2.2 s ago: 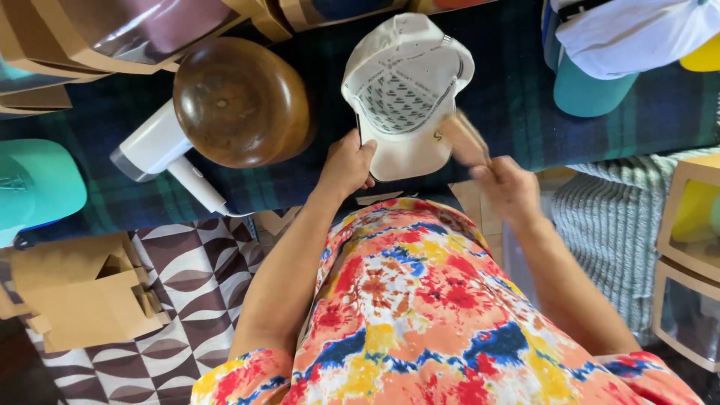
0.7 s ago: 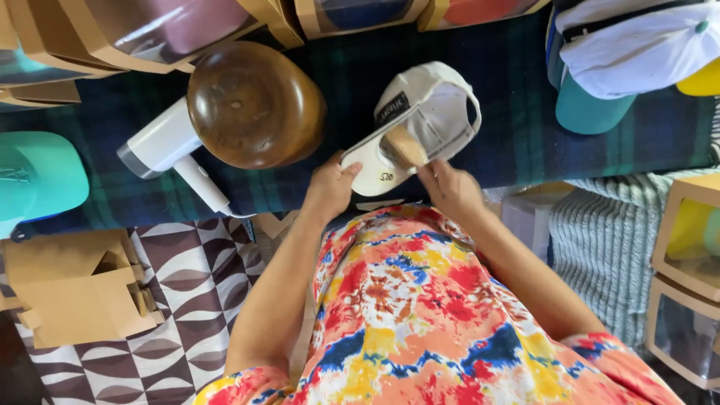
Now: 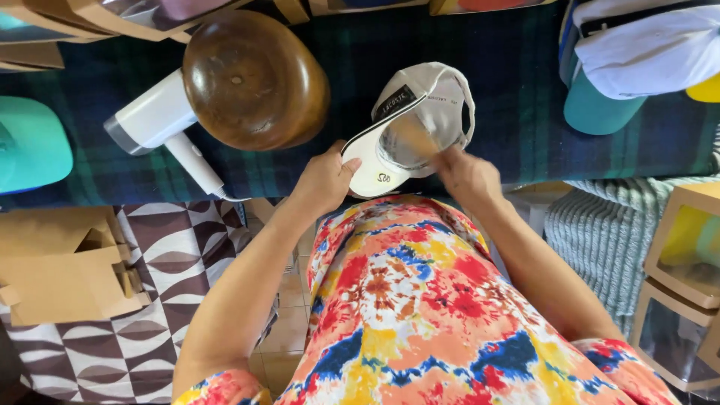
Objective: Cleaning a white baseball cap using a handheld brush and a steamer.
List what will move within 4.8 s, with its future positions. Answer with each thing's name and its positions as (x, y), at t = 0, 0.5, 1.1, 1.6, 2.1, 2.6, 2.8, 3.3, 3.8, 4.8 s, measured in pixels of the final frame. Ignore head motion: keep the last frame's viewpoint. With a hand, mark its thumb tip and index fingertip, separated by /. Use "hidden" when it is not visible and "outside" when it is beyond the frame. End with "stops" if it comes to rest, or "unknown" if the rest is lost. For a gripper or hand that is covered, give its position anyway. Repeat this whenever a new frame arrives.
white baseball cap: (414, 126) (407, 128) (417, 128) (405, 124) (412, 126) (409, 133) (414, 141) (421, 136) (420, 139) (411, 136)
wooden handheld brush: (417, 139) (443, 132) (425, 144) (414, 144) (420, 162) (465, 141) (408, 162) (467, 133) (445, 141) (462, 148)
right hand: (434, 162)/(450, 162) (446, 156)/(463, 161) (433, 168)/(450, 170) (425, 173)/(432, 170) (434, 190)/(450, 191) (466, 166)/(486, 174) (421, 183)/(439, 184) (462, 159)/(480, 165) (458, 163)/(468, 170) (463, 174)/(482, 180)

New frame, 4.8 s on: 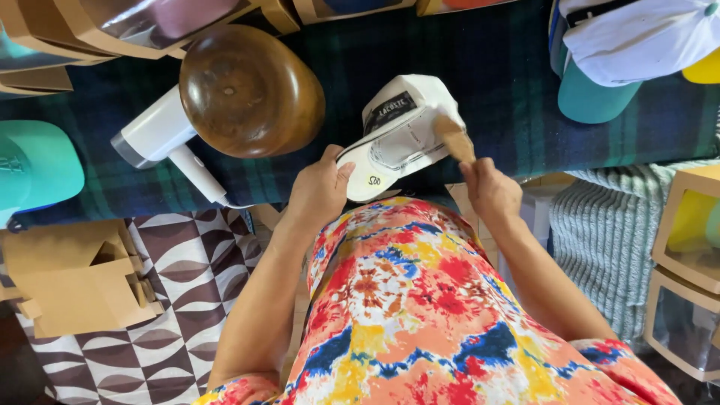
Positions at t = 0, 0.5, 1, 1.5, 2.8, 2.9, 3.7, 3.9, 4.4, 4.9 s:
white baseball cap: (402, 133) (402, 131) (409, 132) (421, 96) (439, 98) (438, 102) (450, 100) (452, 104) (447, 105) (447, 101)
wooden handheld brush: (457, 142) (394, 158) (453, 130) (442, 142) (413, 145) (398, 171) (442, 143) (417, 170) (401, 169) (410, 153)
left hand: (354, 164)/(343, 158) (355, 163)/(346, 161) (357, 156)/(351, 150) (401, 69)/(384, 41) (410, 88)/(414, 79) (414, 88)/(418, 80) (432, 91)/(436, 81) (438, 93)/(441, 80) (430, 92)/(433, 81) (426, 84)/(430, 69)
right hand: (459, 168)/(479, 172) (409, 180)/(427, 181) (451, 155)/(471, 165) (454, 162)/(467, 178) (427, 170)/(437, 164) (415, 187)/(430, 182) (458, 166)/(469, 177) (442, 185)/(451, 184) (422, 182)/(441, 183) (423, 176)/(444, 176)

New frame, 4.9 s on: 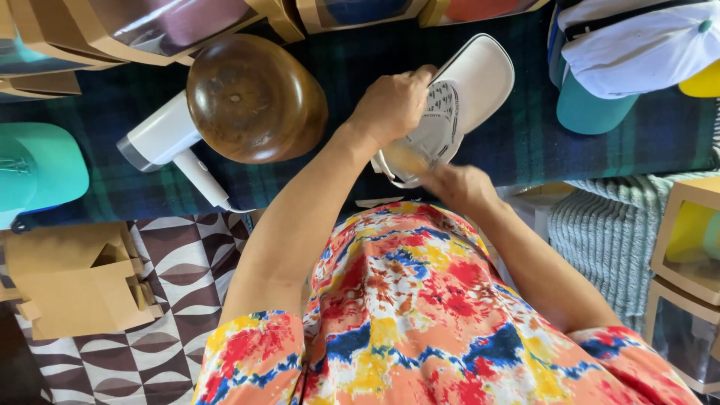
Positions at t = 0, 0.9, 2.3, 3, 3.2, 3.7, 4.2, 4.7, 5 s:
white baseball cap: (448, 109) (444, 110) (462, 102) (456, 95) (455, 100) (461, 103) (453, 106) (420, 104) (417, 106)
wooden handheld brush: (411, 160) (401, 171) (457, 133) (424, 183) (438, 158) (442, 126) (422, 156) (400, 153) (398, 169)
left hand: (427, 92)/(432, 78) (422, 97)/(431, 79) (442, 99)/(456, 74) (441, 86)/(442, 73) (435, 82)/(444, 67) (434, 91)/(448, 71) (422, 94)/(429, 79) (380, 91)/(378, 87) (377, 94)/(373, 92)
right hand: (423, 182)/(445, 183) (423, 187)/(443, 188) (458, 155)/(474, 161) (444, 198)/(457, 197) (451, 183)/(465, 188) (441, 147)/(448, 156) (445, 175)/(464, 176) (428, 169)/(433, 168) (419, 185)/(430, 176)

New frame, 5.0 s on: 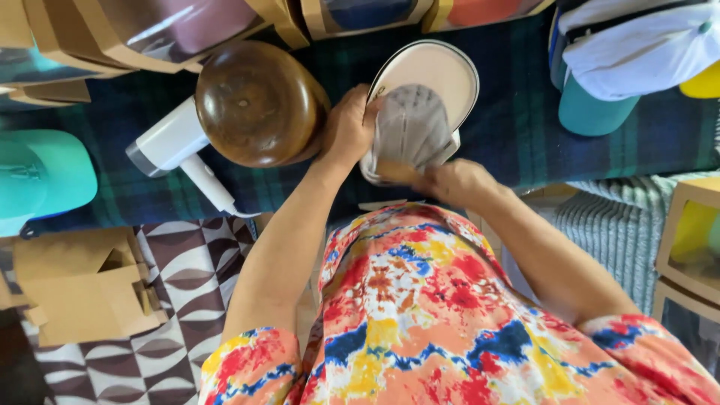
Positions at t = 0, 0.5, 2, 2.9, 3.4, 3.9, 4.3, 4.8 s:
white baseball cap: (420, 110) (425, 111) (427, 123) (427, 138) (426, 112) (432, 127) (433, 131) (440, 133)
wooden handheld brush: (402, 173) (436, 130) (476, 120) (487, 112) (453, 127) (445, 129) (412, 152) (454, 138)
left hand: (381, 100)/(377, 98) (388, 103)/(385, 102) (380, 158)/(355, 133) (378, 173)/(359, 152) (397, 174)/(391, 166) (401, 183)/(395, 172) (400, 178)/(394, 168) (393, 181)/(388, 175)
right hand: (422, 189)/(433, 179) (450, 157)/(464, 161) (489, 142)/(506, 148) (491, 138)/(509, 143) (483, 160)/(480, 143) (447, 159)/(446, 134) (418, 174)/(415, 154) (461, 166)/(459, 138)

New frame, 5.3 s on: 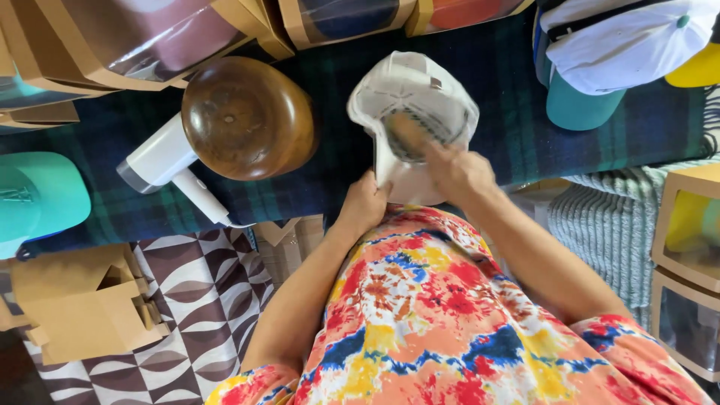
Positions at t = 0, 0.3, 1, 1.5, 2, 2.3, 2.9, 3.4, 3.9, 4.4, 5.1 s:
white baseball cap: (413, 124) (419, 132) (412, 131) (408, 132) (406, 148) (405, 150) (394, 149) (396, 153) (396, 148) (401, 147) (395, 149)
wooden handheld brush: (413, 135) (408, 148) (411, 144) (449, 127) (451, 132) (439, 147) (398, 175) (449, 142) (424, 149) (417, 171) (407, 178)
left hand: (389, 182)/(381, 179) (375, 174)/(367, 172) (377, 183)/(369, 188) (360, 141)/(351, 136) (363, 187)/(354, 187) (358, 184)/(349, 183) (347, 180)/(337, 178) (345, 185)/(339, 185) (351, 186)/(344, 187) (354, 181)/(344, 180) (357, 176)/(345, 172)
right hand: (425, 166)/(423, 151) (428, 169)/(436, 162) (428, 177)/(431, 166) (459, 154)/(472, 152) (452, 148)/(466, 150) (442, 162)/(454, 166) (418, 191)/(428, 191) (451, 161)/(452, 174) (427, 162)/(434, 167) (432, 191)/(438, 197) (428, 192)/(437, 200)

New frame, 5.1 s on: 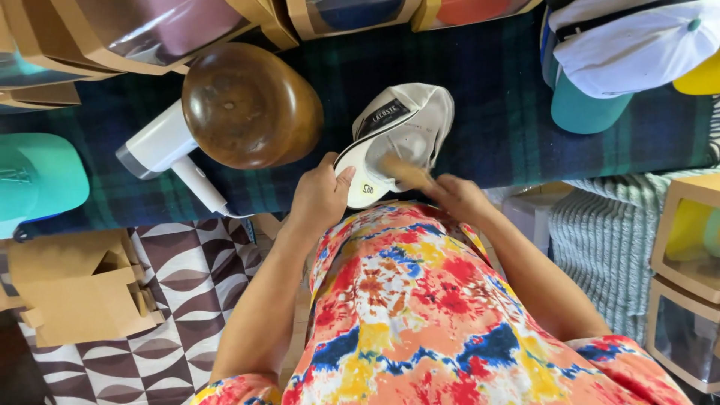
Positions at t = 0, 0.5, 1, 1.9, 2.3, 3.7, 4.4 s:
white baseball cap: (396, 142) (395, 86) (414, 117) (438, 113) (440, 110) (441, 113) (435, 108)
wooden handheld brush: (407, 173) (413, 144) (410, 126) (449, 137) (422, 178) (416, 164) (447, 133)
left hand: (356, 167)/(345, 164) (369, 129)/(353, 114) (390, 97)/(380, 96) (417, 106)/(415, 98) (425, 99)/(420, 84) (429, 98)/(426, 89) (421, 91)/(414, 87)
right hand: (429, 187)/(437, 196) (428, 169)/(438, 179) (420, 150)/(432, 163) (454, 171)/(467, 176) (440, 196)/(460, 200) (442, 187)/(454, 180) (447, 161)/(458, 173)

